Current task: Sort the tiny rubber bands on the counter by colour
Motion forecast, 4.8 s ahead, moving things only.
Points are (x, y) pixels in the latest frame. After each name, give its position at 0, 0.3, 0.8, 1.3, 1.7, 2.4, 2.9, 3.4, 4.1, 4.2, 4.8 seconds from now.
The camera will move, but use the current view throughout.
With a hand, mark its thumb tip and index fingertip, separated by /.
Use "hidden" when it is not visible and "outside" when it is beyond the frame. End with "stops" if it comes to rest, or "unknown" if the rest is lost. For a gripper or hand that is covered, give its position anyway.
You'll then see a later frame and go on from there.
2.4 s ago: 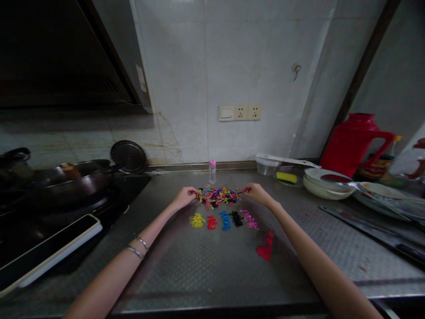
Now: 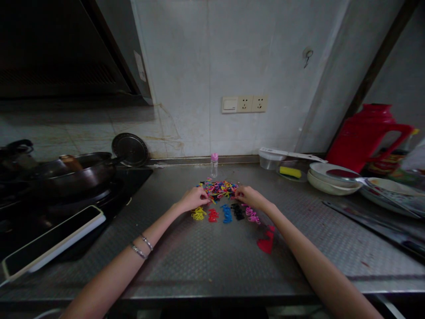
pink rubber band: hidden hidden (239, 192) (246, 200) hidden hidden hidden hidden hidden hidden hidden
blue rubber band: hidden hidden hidden hidden hidden hidden hidden hidden (206, 192) (212, 195) (224, 213)
left hand: (210, 201)/(208, 202) (209, 203)/(208, 204) (210, 205)/(211, 207) (211, 200)/(211, 203) (205, 193)/(206, 197) (199, 195)/(200, 194) (200, 196)/(201, 196) (200, 197)/(201, 196) (206, 193)/(208, 194) (212, 197)/(213, 197) (223, 214)/(224, 213)
right hand: (238, 197)/(236, 199) (239, 197)/(237, 199) (242, 193)/(239, 195) (248, 198)/(245, 199) (238, 197)/(232, 197) (225, 200)/(219, 199) (225, 201)/(220, 201) (222, 202)/(216, 201) (238, 192)/(234, 191) (239, 193)/(234, 191) (240, 197)/(237, 196)

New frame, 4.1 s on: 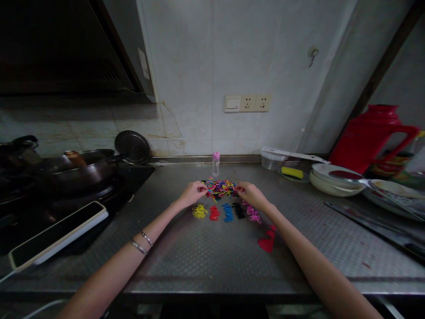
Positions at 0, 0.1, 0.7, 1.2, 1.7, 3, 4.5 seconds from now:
blue rubber band: (208, 191) (213, 194) (225, 211) hidden hidden hidden hidden
left hand: (208, 192)/(209, 193) (213, 195)/(214, 196) (224, 212)/(225, 211) (217, 200)/(219, 200) (205, 190)/(206, 191) (200, 191)/(202, 192) (199, 192)/(201, 192)
right hand: (239, 192)/(235, 190) (240, 192)/(235, 190) (241, 196)/(239, 196) (241, 195)/(239, 197) (243, 199)/(239, 201) (237, 196)/(235, 195) (224, 199)/(219, 198)

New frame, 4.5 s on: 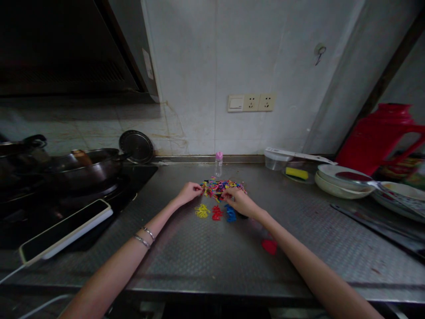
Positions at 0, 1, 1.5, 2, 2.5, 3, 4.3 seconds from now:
pink rubber band: hidden (203, 189) (234, 194) (252, 202) hidden hidden hidden
left hand: (202, 191)/(203, 192) (203, 189)/(204, 190) (234, 195)/(234, 197) (252, 201)/(249, 199) (208, 183)/(209, 186) (205, 184)/(206, 187) (215, 199)/(218, 200)
right hand: (227, 199)/(222, 198) (236, 191)/(232, 190) (248, 187)/(244, 185) (251, 191)/(247, 186) (248, 192)/(242, 187) (253, 188)/(248, 184) (253, 195)/(248, 195)

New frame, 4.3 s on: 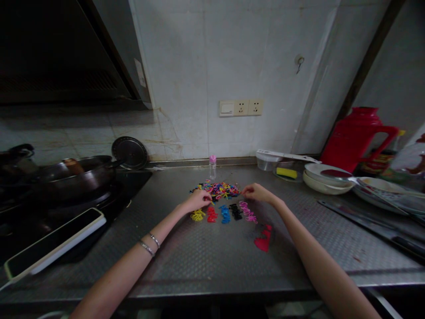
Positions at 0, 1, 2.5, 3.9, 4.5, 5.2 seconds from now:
yellow rubber band: hidden hidden hidden (199, 196) (196, 208) hidden
left hand: (210, 202)/(212, 202) (195, 205)/(195, 207) (192, 192)/(194, 195) (197, 197)/(200, 197) (195, 207)/(196, 208) (196, 194)/(195, 196)
right hand: (246, 196)/(242, 196) (247, 194)/(242, 195) (213, 196)/(209, 195) (223, 189)/(219, 188) (220, 193)/(217, 193) (219, 194)/(218, 195)

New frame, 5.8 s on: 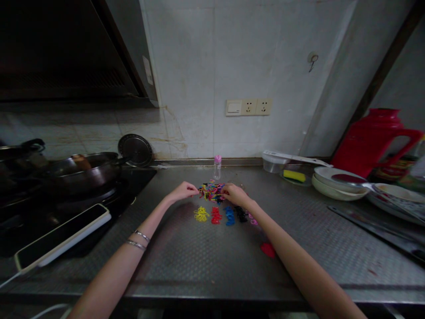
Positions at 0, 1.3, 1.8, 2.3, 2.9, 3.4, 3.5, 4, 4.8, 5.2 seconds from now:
red rubber band: hidden hidden hidden hidden (202, 191) (216, 207) (215, 208) hidden hidden hidden
left hand: (199, 193)/(199, 195) (199, 191)/(199, 193) (200, 195)/(200, 196) (200, 197)/(201, 197) (202, 193)/(203, 194) (214, 208)/(216, 210) (213, 208)/(216, 209) (212, 199)/(213, 202) (202, 194)/(202, 195) (204, 198)/(204, 198)
right hand: (224, 195)/(222, 196) (231, 193)/(227, 190) (239, 203)/(235, 201) (242, 197)/(238, 196) (247, 196)/(243, 195) (244, 198)/(241, 197) (244, 198)/(241, 198) (243, 196)/(241, 197) (243, 202)/(239, 205) (242, 199)/(240, 201)

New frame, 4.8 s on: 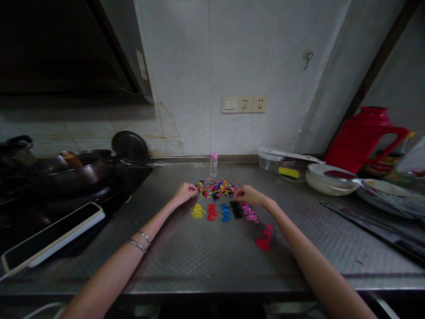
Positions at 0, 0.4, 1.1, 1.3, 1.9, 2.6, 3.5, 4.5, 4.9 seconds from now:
yellow rubber band: hidden hidden hidden (197, 192) (195, 203) hidden hidden hidden hidden
red rubber band: hidden hidden hidden hidden (228, 193) (209, 198) hidden hidden hidden
pink rubber band: hidden hidden hidden hidden hidden hidden (218, 188) (245, 194) (246, 194)
left hand: (198, 191)/(198, 193) (200, 195)/(201, 195) (199, 194)/(200, 195) (196, 192)/(197, 192) (195, 200)/(195, 203) (193, 191)/(194, 194) (194, 192)/(194, 195) (202, 197)/(201, 197) (199, 195)/(200, 196)
right hand: (238, 199)/(235, 202) (238, 195)/(236, 198) (237, 195)/(235, 198) (237, 195)/(235, 197) (232, 195)/(228, 197) (214, 198)/(208, 199) (220, 191)/(219, 193) (247, 195)/(245, 196) (248, 195)/(246, 196)

